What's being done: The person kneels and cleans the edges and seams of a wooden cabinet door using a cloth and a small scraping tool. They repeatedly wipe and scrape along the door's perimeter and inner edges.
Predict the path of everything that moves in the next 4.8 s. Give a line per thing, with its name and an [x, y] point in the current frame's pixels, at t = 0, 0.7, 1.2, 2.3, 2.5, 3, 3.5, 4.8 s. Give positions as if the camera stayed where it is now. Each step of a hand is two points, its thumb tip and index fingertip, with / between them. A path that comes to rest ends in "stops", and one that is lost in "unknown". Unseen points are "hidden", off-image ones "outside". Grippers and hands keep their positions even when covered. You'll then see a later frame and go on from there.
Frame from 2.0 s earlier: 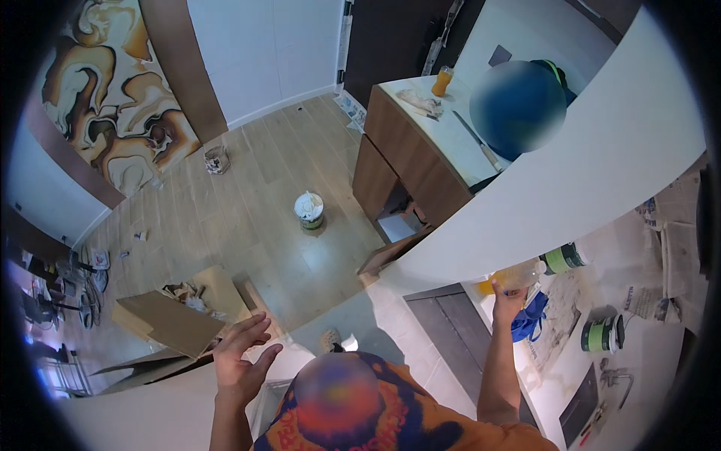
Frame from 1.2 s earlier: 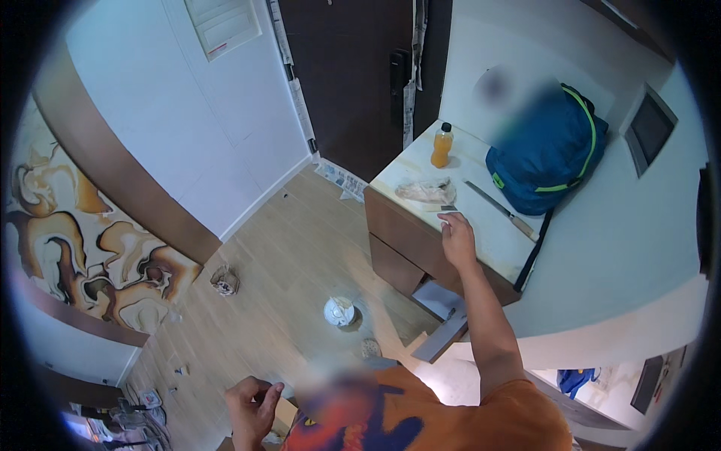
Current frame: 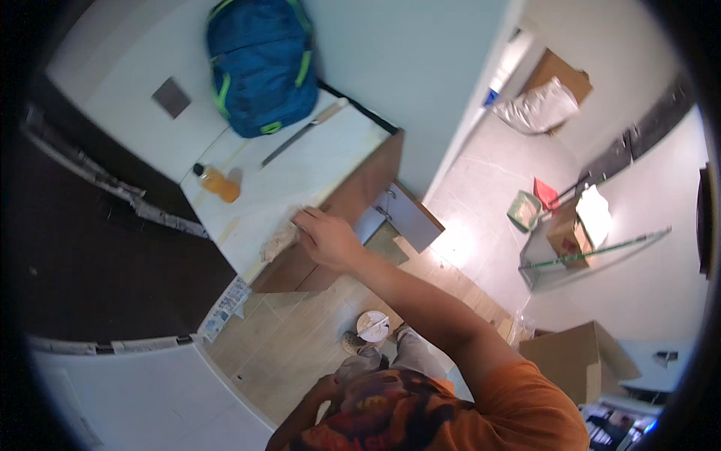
white cloth rag: [282, 239] [539, 287] [482, 294] [488, 277] [484, 280] [416, 280] [398, 210] [426, 207]
small scraper blade with taped handle: hidden [547, 298] [486, 306] hidden hidden [424, 293] hidden [458, 243]
small green and white paint bucket: [373, 327] [373, 327] [376, 323] [357, 332] hidden hidden hidden hidden
left hand: [344, 389]/[337, 385] [381, 332]/[377, 332] [390, 329]/[389, 315] [373, 323]/[377, 324] [406, 302]/[414, 303] [425, 262]/[437, 264] [401, 189]/[396, 185] [429, 206]/[430, 198]
right hand: [303, 236]/[296, 223] [536, 294]/[538, 287] [478, 301]/[481, 298] [488, 280]/[489, 279] [485, 284]/[487, 281] [429, 294]/[426, 287] [447, 274]/[449, 267] [448, 236]/[452, 229]

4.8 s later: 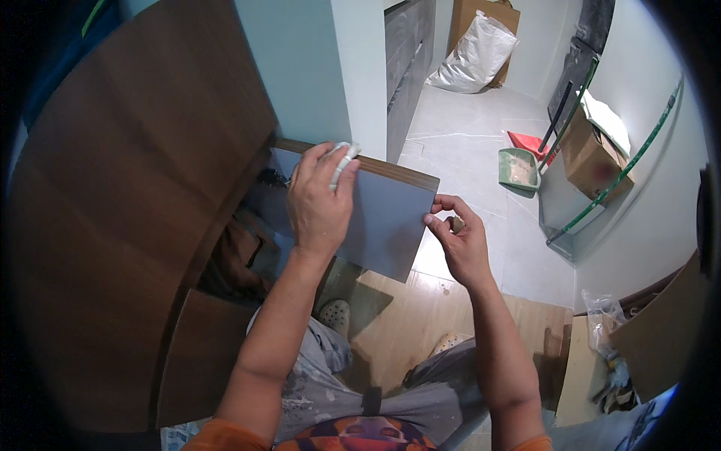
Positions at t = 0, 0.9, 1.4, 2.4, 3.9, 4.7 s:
white cloth rag: [342, 166] [305, 200] [323, 196] [302, 193] [392, 213] [363, 216]
small scraper blade with taped handle: [455, 224] [456, 223] [455, 225] [452, 227] [434, 236] [435, 236]
wooden cabinet door with gray inner face: [360, 212] [360, 208] [363, 210] [362, 208] [391, 224] [400, 227]
left hand: [351, 166]/[346, 148] [280, 164]/[275, 162] [308, 165]/[297, 154] [281, 160]/[274, 153] [418, 212]/[409, 190] [398, 194]/[394, 167]
right hand: [425, 220]/[428, 202] [426, 220]/[430, 211] [426, 220]/[429, 208] [429, 220]/[430, 205] [412, 233]/[414, 214] [411, 234]/[413, 215]

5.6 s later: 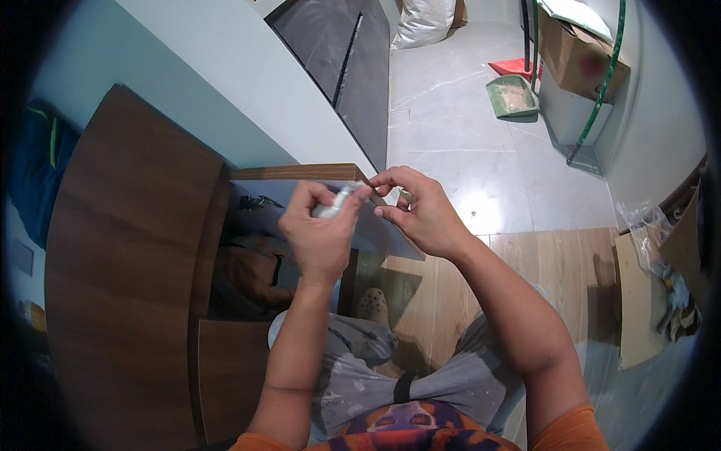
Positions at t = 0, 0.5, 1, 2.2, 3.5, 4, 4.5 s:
white cloth rag: [336, 204] [319, 253] [289, 237] [341, 373] [237, 168] [247, 200] [237, 194]
small scraper blade with taped handle: [404, 200] [410, 204] [441, 184] [303, 313] [319, 279] [315, 284] hidden
wooden cabinet door with gray inner face: [336, 211] [305, 220] [287, 228] [287, 228] [309, 215] [306, 220] [322, 207]
left hand: [363, 189]/[334, 205] [304, 204]/[309, 212] [254, 222]/[261, 215] [285, 326]/[315, 294] [294, 251]/[320, 253] [300, 253]/[318, 255] [325, 261]/[326, 261]
right hand: [381, 211]/[371, 184] [400, 213]/[373, 190] [417, 197]/[401, 175] [327, 302]/[279, 263] [248, 171]/[247, 166] [254, 198]/[253, 195] [237, 201]/[233, 185]

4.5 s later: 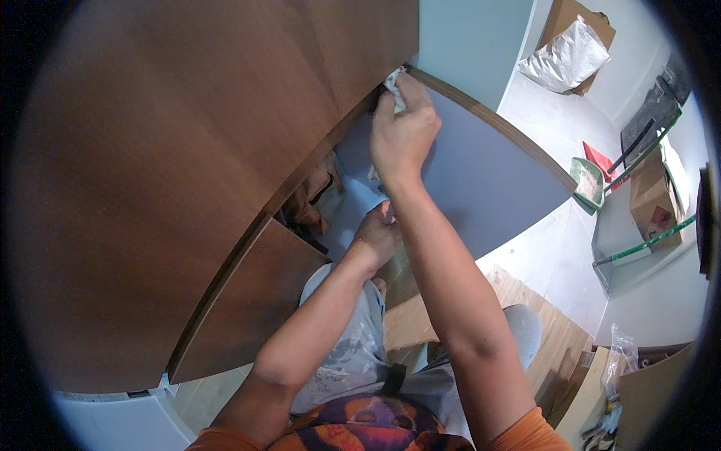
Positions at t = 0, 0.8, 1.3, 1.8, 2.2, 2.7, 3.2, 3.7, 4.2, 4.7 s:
white cloth rag: [393, 92] [350, 131] [302, 187] [307, 207] [291, 203] [290, 205] [332, 166] [310, 224] [262, 298] [359, 192]
left hand: [412, 219]/[410, 219] [433, 276]/[426, 257] [425, 264]/[416, 251] [415, 268]/[407, 254] [419, 271]/[408, 258] [417, 271]/[406, 255] [413, 272]/[405, 254] [412, 270]/[404, 256] [415, 269]/[406, 256] [422, 263]/[420, 247]
right hand: [390, 99]/[394, 79] [348, 180]/[339, 129] [327, 218]/[298, 188] [321, 229]/[301, 202] [313, 226]/[282, 188] [320, 223]/[274, 192] [339, 202]/[312, 162] [323, 246]/[309, 230] [284, 295]/[264, 290] [364, 147]/[346, 143]

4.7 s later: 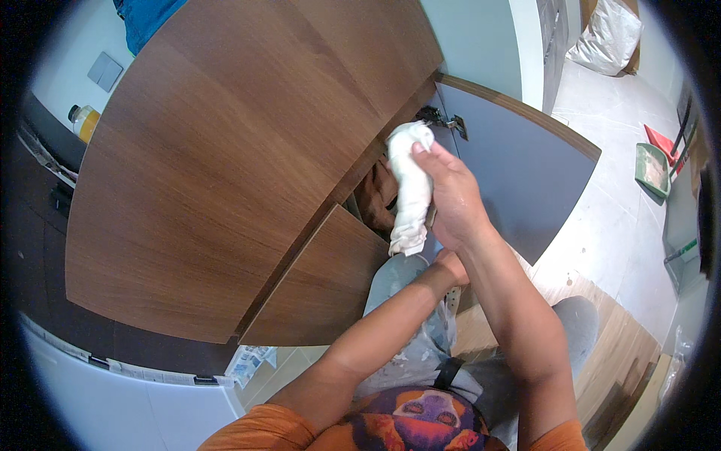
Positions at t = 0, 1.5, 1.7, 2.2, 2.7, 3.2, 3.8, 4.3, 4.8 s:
white cloth rag: [410, 186] [435, 221] [457, 210] [429, 257] [444, 256] [471, 258] [468, 261] [468, 261] [463, 264]
small scraper blade with taped handle: hidden hidden [401, 256] [407, 229] [487, 149] [469, 114] [438, 92] [427, 99] [408, 119]
left hand: [488, 261]/[488, 245] [425, 214]/[434, 207] [392, 229]/[404, 226] [394, 217]/[413, 211] [446, 223]/[446, 221] [484, 244]/[476, 238] stops
right hand: [409, 148]/[396, 147] [417, 223]/[407, 205] [447, 196]/[447, 179] [419, 233]/[421, 231] [476, 144]/[467, 143] [467, 121]/[451, 99] [451, 96]/[437, 86] [444, 103]/[424, 90] [424, 117]/[405, 108]

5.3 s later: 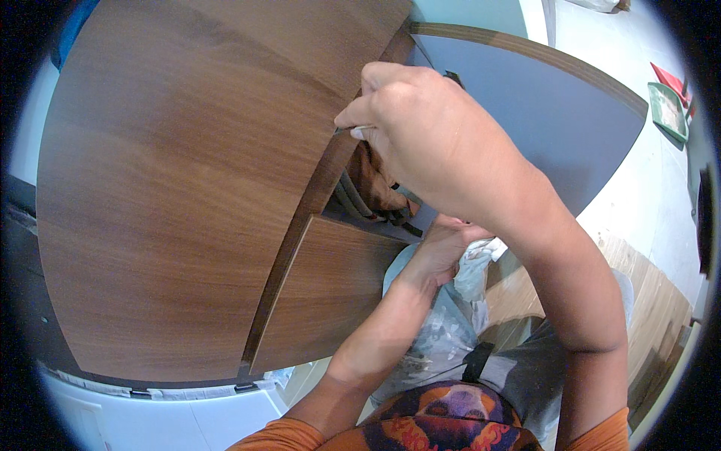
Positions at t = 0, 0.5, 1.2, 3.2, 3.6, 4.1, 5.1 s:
white cloth rag: [477, 264] [479, 263] [476, 262] [471, 281] [502, 211] [504, 218] [474, 268]
small scraper blade with taped handle: [355, 129] [369, 130] [362, 130] [336, 187] [321, 211] [301, 252] [401, 155]
left hand: [502, 225]/[497, 203] [501, 224]/[497, 203] [500, 224]/[498, 207] [494, 220]/[487, 201] [493, 215]/[486, 207] [503, 220]/[494, 216] [472, 252]/[475, 237]
right hand: [381, 125]/[354, 116] [395, 128]/[372, 118] [381, 128]/[356, 122] [358, 177]/[335, 172] [344, 200]/[322, 195] [325, 242]/[302, 235] [387, 173]/[354, 155]

